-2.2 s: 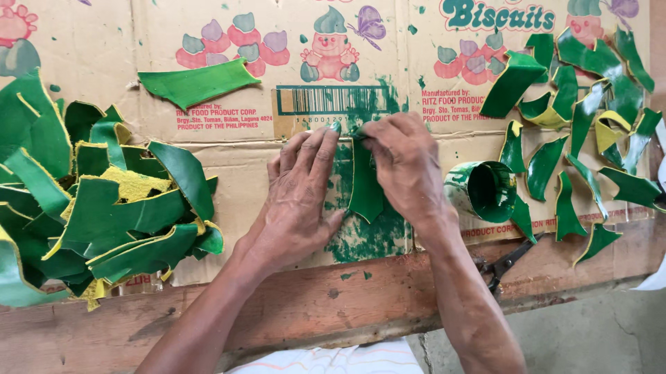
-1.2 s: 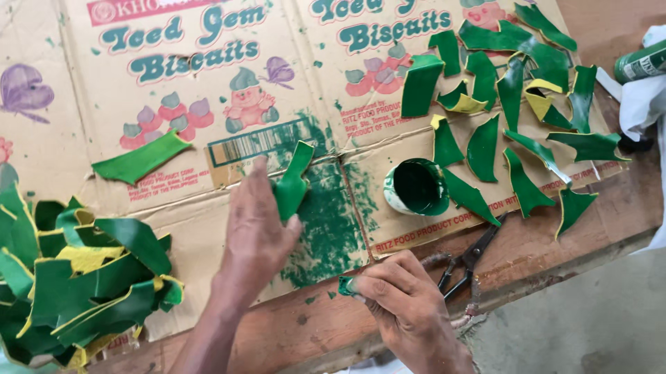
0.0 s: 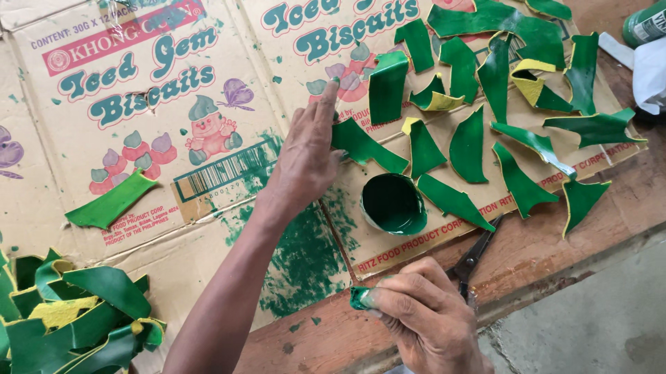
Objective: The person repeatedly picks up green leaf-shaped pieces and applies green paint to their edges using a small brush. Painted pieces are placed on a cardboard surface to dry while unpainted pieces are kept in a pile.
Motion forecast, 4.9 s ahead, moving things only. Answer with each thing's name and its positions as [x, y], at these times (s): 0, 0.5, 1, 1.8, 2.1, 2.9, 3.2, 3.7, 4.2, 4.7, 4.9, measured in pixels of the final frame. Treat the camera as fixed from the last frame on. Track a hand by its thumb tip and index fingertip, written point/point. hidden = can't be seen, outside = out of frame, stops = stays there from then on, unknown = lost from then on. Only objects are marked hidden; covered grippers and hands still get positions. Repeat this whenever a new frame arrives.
small paint-soaked sponge applicator: [360, 298] [347, 305] [246, 320] [258, 232] [260, 198] [243, 218] [241, 219] [275, 236] [288, 295] [253, 207] [267, 249]
light green leather strip: [110, 204] [110, 204] [130, 190] [261, 246] [263, 246] [264, 254] [264, 255] [270, 242] stops
left hand: [333, 156]/[331, 81] [220, 181]/[223, 124] [120, 192]/[112, 186] [251, 297]/[242, 286] [250, 302]/[241, 289] [248, 301]/[240, 295] [248, 302]/[237, 297] [238, 306]/[223, 287] [243, 302]/[226, 282] stops
right hand: [365, 310]/[371, 292] [351, 312]/[356, 297] [256, 328]/[251, 319] [267, 238]/[257, 231] [262, 201]/[253, 194] [249, 215]/[238, 214] [244, 217]/[235, 215] [280, 239]/[271, 235] [292, 298]/[285, 299] [261, 209]/[253, 202] [275, 251]/[266, 248]

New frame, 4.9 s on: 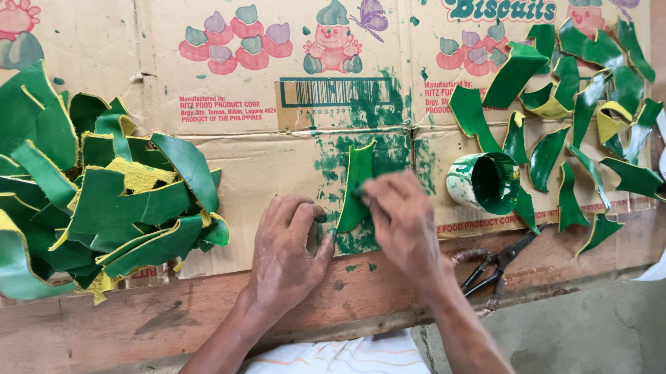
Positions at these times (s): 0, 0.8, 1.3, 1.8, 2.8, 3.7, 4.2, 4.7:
small paint-soaked sponge applicator: [360, 192] [352, 203] [374, 286] [411, 283] [506, 350] [520, 310] [515, 286] [432, 290]
light green leather strip: [356, 186] [356, 186] [356, 186] [367, 171] [508, 222] [488, 227] stops
left hand: [328, 238]/[320, 214] [315, 236]/[317, 209] [353, 218]/[331, 177] [366, 205]/[364, 142] [514, 267]/[529, 227] [495, 213]/[534, 145] [495, 217]/[520, 133] [325, 235]/[333, 207]
right hand: [367, 197]/[362, 190] [359, 209]/[352, 200] [385, 296]/[385, 286] [417, 293]/[425, 287] [499, 361]/[536, 353] [511, 313]/[542, 307] [511, 292]/[538, 286] [435, 293]/[454, 284]

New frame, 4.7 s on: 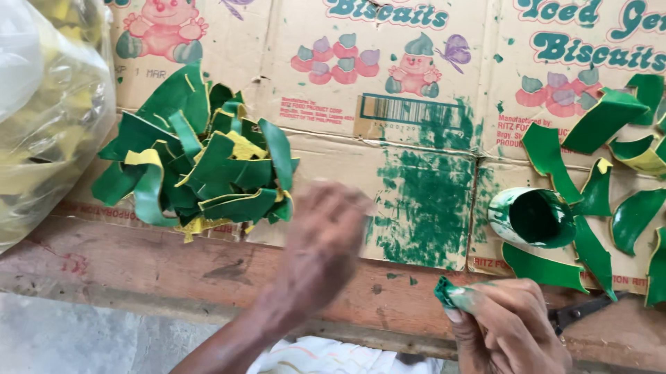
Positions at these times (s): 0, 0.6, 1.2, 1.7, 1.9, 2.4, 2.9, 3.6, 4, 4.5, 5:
small paint-soaked sponge applicator: [446, 292] [387, 284] [419, 291] [404, 290] [405, 287] [454, 274] [530, 224] [551, 215] [389, 170] [379, 178] [370, 236]
curved dark green leather strip: [277, 152] [278, 130] [387, 181] [387, 185] [398, 205] [404, 206] [398, 200] [395, 201] [382, 194] [374, 201] [380, 198]
left hand: [359, 223]/[370, 199] [280, 142]/[270, 123] [375, 183]/[370, 159] [365, 222]/[368, 205] [369, 222]/[371, 208] [374, 239]/[386, 215] [386, 243]/[392, 215] [381, 245]/[387, 217] [369, 241]/[374, 220] [353, 245]/[356, 226] [341, 218]/[347, 202]
right hand: [450, 298]/[467, 289] [390, 291]/[401, 278] [422, 300]/[437, 291] [406, 300]/[415, 289] [408, 299]/[418, 287] [458, 281]/[467, 269] [544, 233]/[540, 220] [560, 231]/[565, 215] [395, 177]/[392, 162] [386, 183]/[380, 172] [383, 247]/[371, 230]

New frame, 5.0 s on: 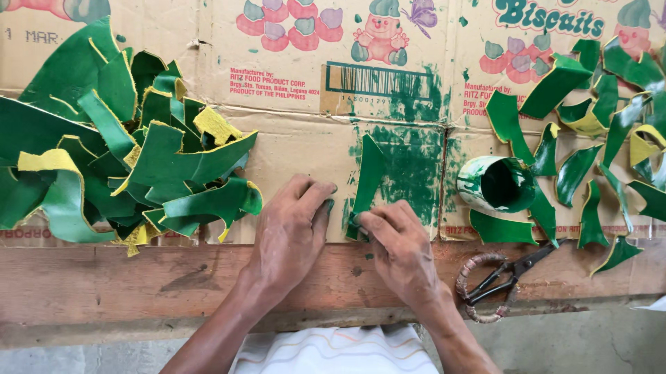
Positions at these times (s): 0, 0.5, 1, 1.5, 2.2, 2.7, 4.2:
small paint-soaked sponge applicator: [356, 220] [353, 234] [395, 160] [377, 155] [358, 258] [409, 273] outside
curved dark green leather strip: [367, 181] [367, 186] [375, 190] [378, 188] [378, 189] [398, 183] outside
left hand: [325, 205]/[332, 187] [348, 154]/[384, 140] [354, 158]/[375, 144] [350, 157]/[376, 142] [349, 150]/[376, 142] [392, 208]/[368, 141] outside
right hand: [369, 229]/[359, 215] [376, 252]/[356, 233] [402, 165]/[401, 153] [386, 165]/[379, 151] [373, 272]/[361, 259] [419, 288]/[420, 275] outside

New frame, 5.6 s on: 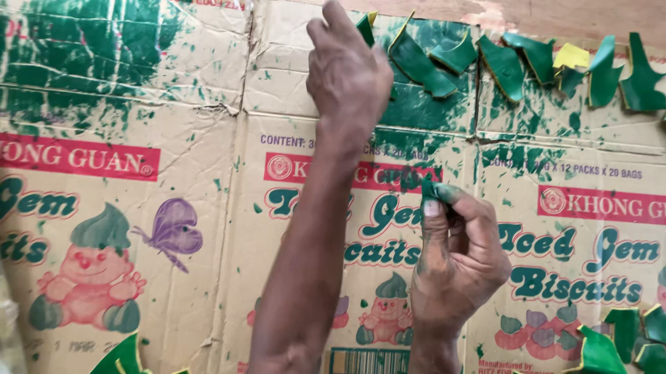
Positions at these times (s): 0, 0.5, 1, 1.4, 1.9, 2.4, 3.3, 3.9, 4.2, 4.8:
small paint-soaked sponge applicator: [431, 190] [418, 360] outside outside outside outside outside outside outside outside
curved dark green leather strip: [365, 29] [377, 100] hidden hidden hidden hidden hidden hidden hidden hidden
left hand: [376, 47]/[336, 16] [381, 298]/[371, 263] [508, 333]/[523, 326] outside outside outside outside outside outside outside
right hand: [431, 202]/[439, 192] [422, 373]/[436, 365] outside outside outside outside outside outside outside outside

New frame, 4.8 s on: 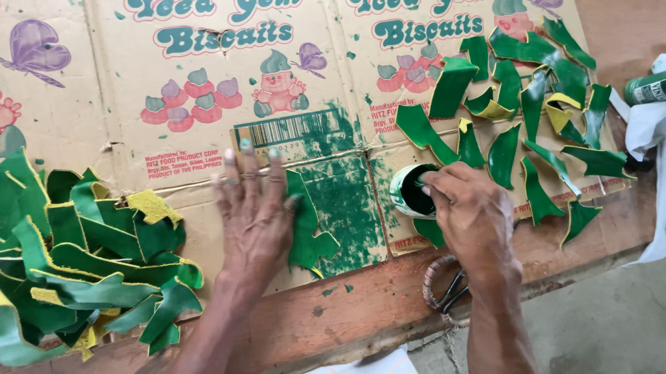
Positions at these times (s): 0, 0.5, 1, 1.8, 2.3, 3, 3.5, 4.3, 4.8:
small paint-soaked sponge applicator: [423, 184] [433, 181] [309, 187] [304, 248] [287, 167] [301, 262] [296, 268] [322, 220] [351, 251]
left hand: [296, 200]/[278, 153] [278, 226]/[276, 215] [290, 264]/[291, 235] [269, 268]/[271, 243] [272, 267]/[270, 249] [258, 272]/[254, 249] [258, 277]/[251, 249] [283, 270]/[279, 242] [284, 267]/[280, 244]
right hand: [431, 189]/[423, 178] [448, 187]/[447, 171] [317, 191]/[310, 179] [318, 250]/[305, 245] [296, 172]/[290, 164] [317, 270]/[302, 264] [320, 276]/[295, 267] [330, 225]/[322, 215] [355, 258]/[348, 252]

